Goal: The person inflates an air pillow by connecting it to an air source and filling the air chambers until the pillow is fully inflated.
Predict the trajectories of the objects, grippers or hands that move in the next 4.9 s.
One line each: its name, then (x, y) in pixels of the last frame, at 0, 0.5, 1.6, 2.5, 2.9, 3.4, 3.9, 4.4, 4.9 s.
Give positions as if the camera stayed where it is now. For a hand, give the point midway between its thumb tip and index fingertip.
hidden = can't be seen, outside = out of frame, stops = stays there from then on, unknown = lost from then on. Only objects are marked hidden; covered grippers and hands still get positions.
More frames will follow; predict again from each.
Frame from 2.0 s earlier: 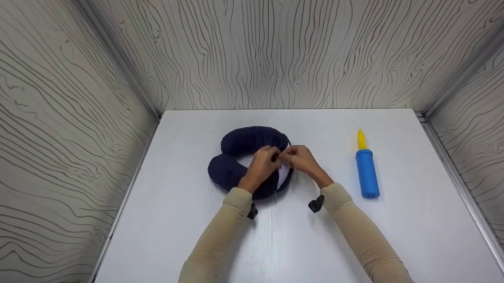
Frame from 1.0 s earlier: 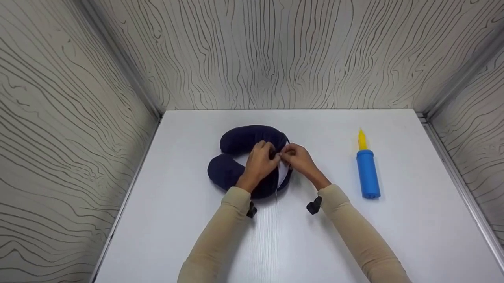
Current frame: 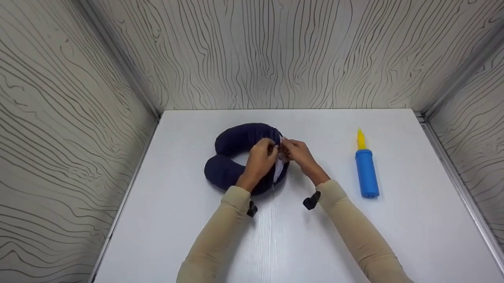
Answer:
right hand: (286, 151) (286, 151) (297, 157) (296, 164) (298, 162) (298, 177) (286, 196) (281, 201) (284, 200)

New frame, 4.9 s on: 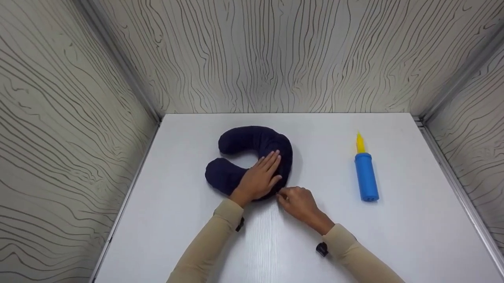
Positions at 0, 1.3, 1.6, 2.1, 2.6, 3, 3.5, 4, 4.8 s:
right hand: (284, 203) (297, 186) (299, 181) (302, 173) (302, 170) (302, 167) (302, 165) (302, 163) (295, 155)

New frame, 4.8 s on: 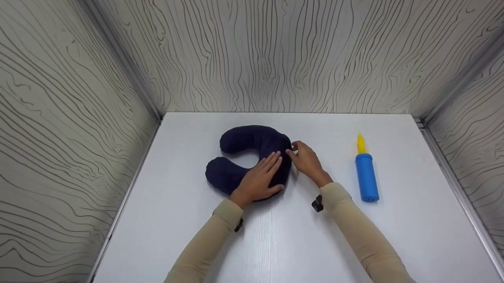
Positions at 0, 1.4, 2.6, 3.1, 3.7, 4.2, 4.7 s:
left hand: (288, 179) (273, 172) (294, 163) unknown
right hand: (296, 154) (303, 172) (298, 181) (299, 182) (302, 180) (307, 172) (309, 168)

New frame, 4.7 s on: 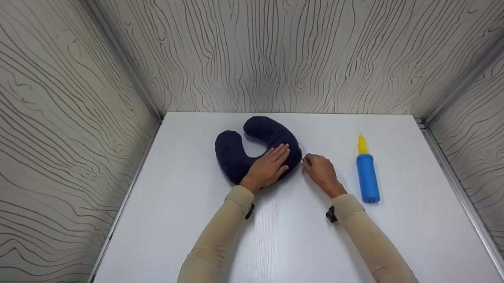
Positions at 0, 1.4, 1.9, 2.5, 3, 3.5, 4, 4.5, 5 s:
right hand: (310, 169) (312, 160) (310, 158) (311, 158) (307, 165) (298, 166) (294, 164) (295, 162) (302, 150)

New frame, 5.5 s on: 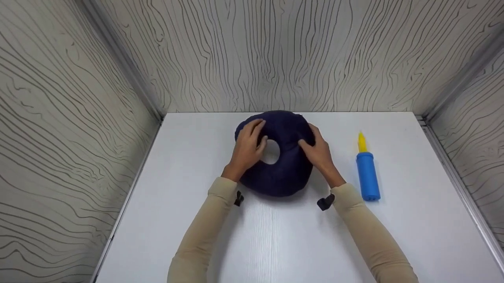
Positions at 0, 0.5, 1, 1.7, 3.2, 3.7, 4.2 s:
navy U-shaped neck pillow: (283, 149) (293, 149) (296, 151) (294, 147) (282, 128) stops
left hand: (272, 135) (268, 133) (273, 140) (266, 138) (251, 135) (252, 136) (253, 140)
right hand: (309, 138) (314, 133) (314, 133) (314, 130) (317, 152) (324, 148) (325, 147)

